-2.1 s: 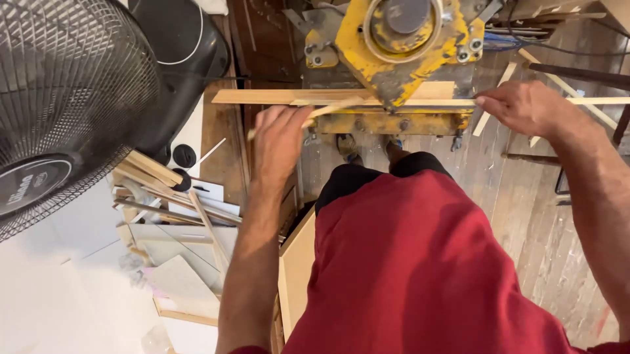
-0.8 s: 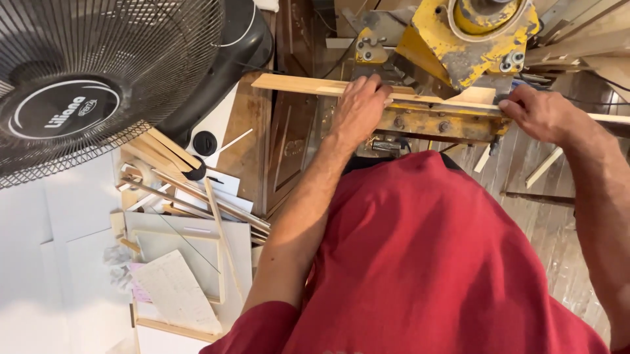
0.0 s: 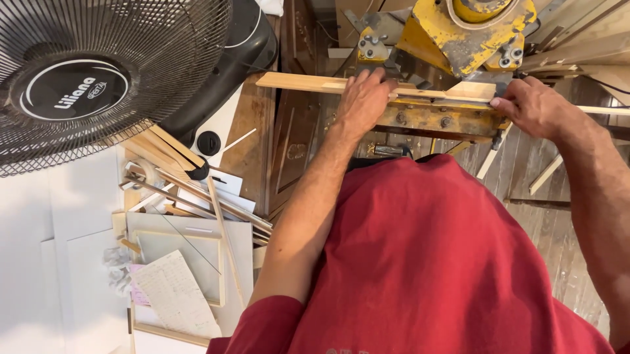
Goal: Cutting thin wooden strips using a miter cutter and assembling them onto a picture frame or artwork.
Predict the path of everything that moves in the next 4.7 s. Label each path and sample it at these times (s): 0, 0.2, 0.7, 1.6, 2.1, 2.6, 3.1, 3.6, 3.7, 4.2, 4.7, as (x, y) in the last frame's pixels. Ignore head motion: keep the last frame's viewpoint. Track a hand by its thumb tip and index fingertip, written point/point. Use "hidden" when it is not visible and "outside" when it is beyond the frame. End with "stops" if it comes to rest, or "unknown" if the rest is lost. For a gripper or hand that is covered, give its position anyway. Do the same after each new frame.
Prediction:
long thin wooden strip: (502, 103) (503, 103) (502, 102) (518, 100) (516, 100) (503, 94) (486, 93) (482, 92) stops
short wooden strip: (389, 90) (390, 90) (391, 90) (389, 88) (374, 90) (366, 88) stops
left hand: (383, 99)/(393, 88) (384, 99)/(394, 87) (390, 97)/(393, 85) (395, 83)/(386, 97) (368, 87)/(375, 90) (363, 83)/(363, 90) (359, 83)/(367, 87) stops
right hand: (495, 99)/(505, 105) (496, 99)/(507, 105) (495, 99)/(507, 105) (506, 92)/(514, 101) (511, 85)/(513, 100) (506, 76)/(510, 96) stops

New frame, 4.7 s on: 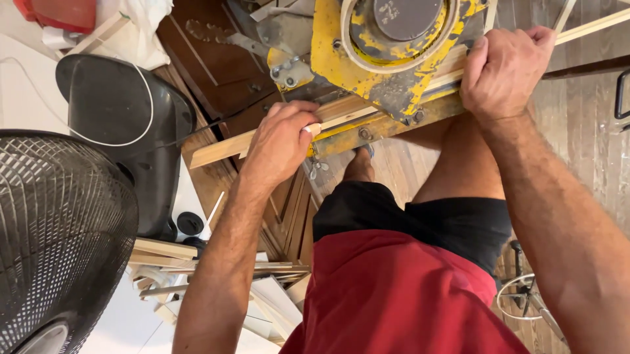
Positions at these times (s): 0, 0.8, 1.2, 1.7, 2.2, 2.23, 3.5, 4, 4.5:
long thin wooden strip: (458, 76) (470, 78) (532, 53) outside outside outside (606, 31) (611, 32) (629, 22)
short wooden strip: (315, 128) (316, 136) (313, 133) (325, 189) (349, 232) (351, 232) (424, 207) (425, 202) (427, 220)
short wooden strip: hidden hidden hidden (331, 187) (359, 232) (362, 232) (442, 209) (443, 205) (437, 220)
left hand: (304, 131)/(318, 123) (316, 145)/(322, 127) (314, 137)/(315, 127) (320, 199)/(323, 179) (343, 247)/(350, 234) (346, 247)/(351, 233) (434, 223)/(426, 221) (434, 219)/(427, 214) (459, 217)/(458, 212)
right hand: (483, 39)/(487, 65) (483, 52)/(477, 76) (472, 59)/(481, 73) (602, 68)/(600, 100) (545, 62)/(541, 72) (556, 54)/(550, 69) (535, 44)/(541, 81) (536, 48)/(540, 83) (487, 224)/(489, 218)

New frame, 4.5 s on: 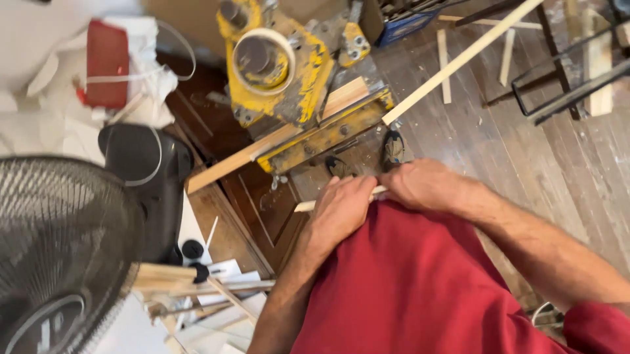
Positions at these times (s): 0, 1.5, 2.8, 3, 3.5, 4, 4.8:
short wooden strip: (345, 200) outside outside outside outside outside outside
short wooden strip: (352, 199) outside outside outside outside outside outside
left hand: (370, 194)/(371, 192) outside outside outside outside outside outside
right hand: (384, 194)/(392, 192) outside/(596, 339) outside/(590, 347) outside outside outside outside

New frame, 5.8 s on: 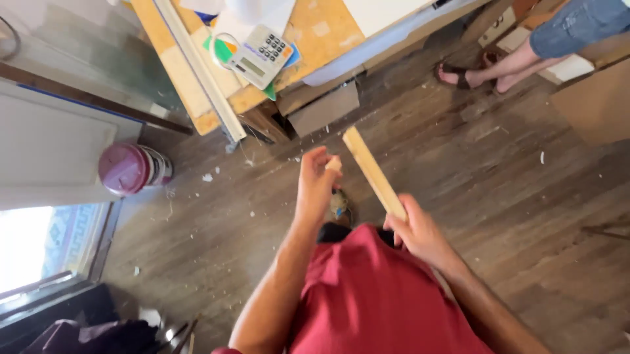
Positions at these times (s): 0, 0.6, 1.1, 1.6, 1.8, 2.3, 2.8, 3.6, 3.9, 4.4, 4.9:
short wooden strip: (373, 175) outside outside outside outside outside outside outside outside (375, 3) (376, 4)
short wooden strip: (378, 171) outside outside outside (369, 1) outside outside outside stops
left hand: (336, 161)/(324, 150) (369, 26)/(370, 12) (354, 1)/outside outside outside outside outside outside (358, 8)/outside (350, 16)/outside (350, 15)/outside
right hand: (388, 216)/(389, 205) (405, 13)/(400, 2) outside (397, 8)/outside (401, 13)/outside outside outside (416, 0)/outside outside (403, 8)/outside (404, 7)/(401, 2)

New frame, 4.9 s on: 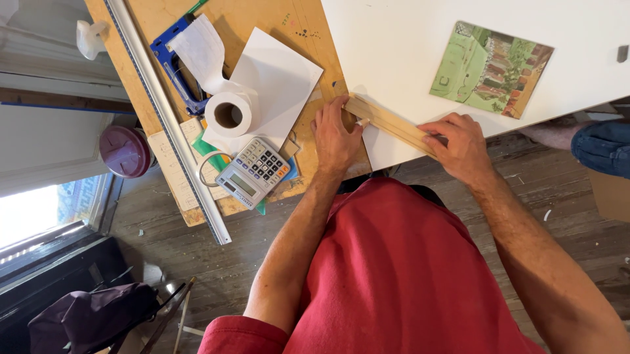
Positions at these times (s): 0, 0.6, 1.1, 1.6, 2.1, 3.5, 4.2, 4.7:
blue pencil: hidden hidden hidden hidden (412, 143) (409, 148) (436, 152) (430, 157)
left hand: (359, 130)/(347, 98) (346, 134)/(333, 107) (342, 135)/(324, 109) (344, 139)/(326, 112) (348, 129)/(332, 103) (395, 132)/(402, 125) (393, 129)/(401, 125) (396, 151)/(410, 133)
right hand: (423, 140)/(422, 131) (412, 319)/(433, 297) (377, 312)/(392, 336) (396, 317)/(402, 321) (403, 153)/(408, 133) (409, 151)/(406, 137) (427, 156)/(435, 139) (421, 159)/(432, 144)

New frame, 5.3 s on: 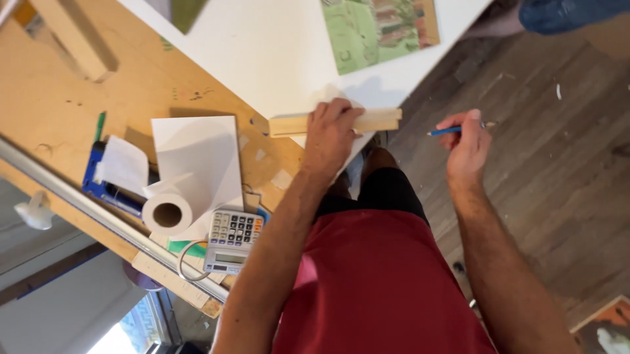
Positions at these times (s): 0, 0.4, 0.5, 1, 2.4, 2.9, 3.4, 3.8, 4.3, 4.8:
short wooden strip: (335, 127) (335, 125) (334, 125) (334, 126) (334, 131) (330, 149) (342, 171) (322, 217) outside outside
short wooden strip: (336, 118) (336, 114) (336, 115) (335, 115) (334, 121) (325, 142) (346, 161) (317, 201) (319, 350) outside
blue pencil: (457, 129) (415, 128) (412, 131) (409, 131) (411, 162) (404, 144) (389, 139) (340, 184) (279, 267) hidden
left hand: (359, 133)/(361, 112) (349, 129)/(360, 111) (347, 128)/(359, 111) (346, 128)/(360, 112) (348, 134)/(358, 110) (351, 148)/(348, 124) (334, 154)/(337, 133) (311, 194)/(301, 177) (318, 353)/(298, 339) outside
right hand: (467, 112)/(435, 122) (416, 134)/(417, 126) (411, 135)/(413, 127) (408, 133)/(408, 126) (414, 165)/(412, 155) (410, 148)/(405, 137) (372, 146)/(371, 145) (332, 199)/(336, 179) (296, 321)/(275, 303) outside

